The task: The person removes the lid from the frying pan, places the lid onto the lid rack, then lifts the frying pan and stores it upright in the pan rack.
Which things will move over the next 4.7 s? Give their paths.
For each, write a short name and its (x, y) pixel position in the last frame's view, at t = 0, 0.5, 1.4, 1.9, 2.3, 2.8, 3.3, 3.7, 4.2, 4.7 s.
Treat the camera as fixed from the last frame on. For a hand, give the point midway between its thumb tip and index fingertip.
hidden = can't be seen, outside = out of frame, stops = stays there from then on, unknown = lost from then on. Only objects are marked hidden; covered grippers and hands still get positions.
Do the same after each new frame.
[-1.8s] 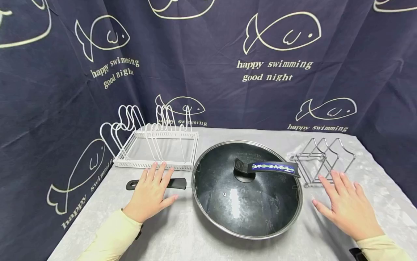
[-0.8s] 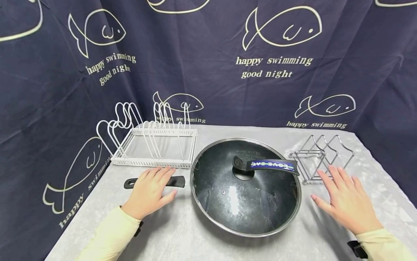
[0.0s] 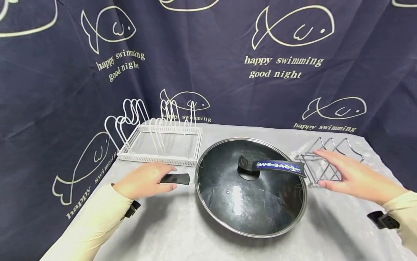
right hand: (321, 168) (305, 167) (284, 167) (274, 168) (270, 168) (269, 168) (268, 168) (267, 168) (268, 169) (270, 171)

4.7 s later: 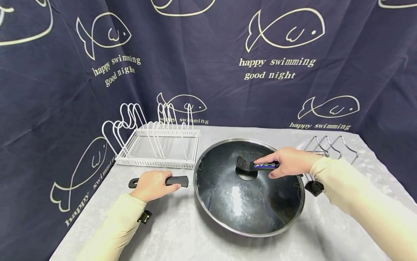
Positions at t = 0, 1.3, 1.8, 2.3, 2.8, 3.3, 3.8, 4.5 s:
glass pan lid with black and blue handle: (250, 186) (250, 188) (250, 187) (250, 187) (251, 186) (256, 176) (260, 165) (284, 131)
left hand: (175, 186) (176, 188) (176, 188) (176, 188) (177, 188) (177, 188) (179, 183) (209, 159)
right hand: (266, 171) (265, 168) (265, 168) (264, 167) (267, 166) (268, 164) (273, 163) (301, 143)

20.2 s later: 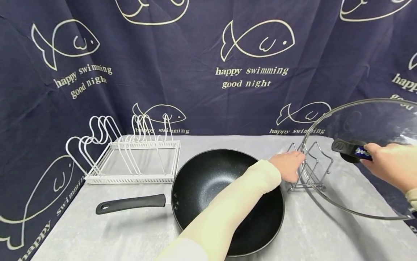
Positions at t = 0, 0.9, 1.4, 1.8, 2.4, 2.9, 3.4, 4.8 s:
glass pan lid with black and blue handle: (374, 158) (364, 151) (358, 147) stops
left hand: (303, 169) (303, 170) (303, 169) (303, 169) (303, 169) (303, 170) (306, 167) (263, 172)
right hand: (375, 153) (365, 150) (357, 151) (353, 149) (350, 148) (348, 147) (354, 149) (309, 183)

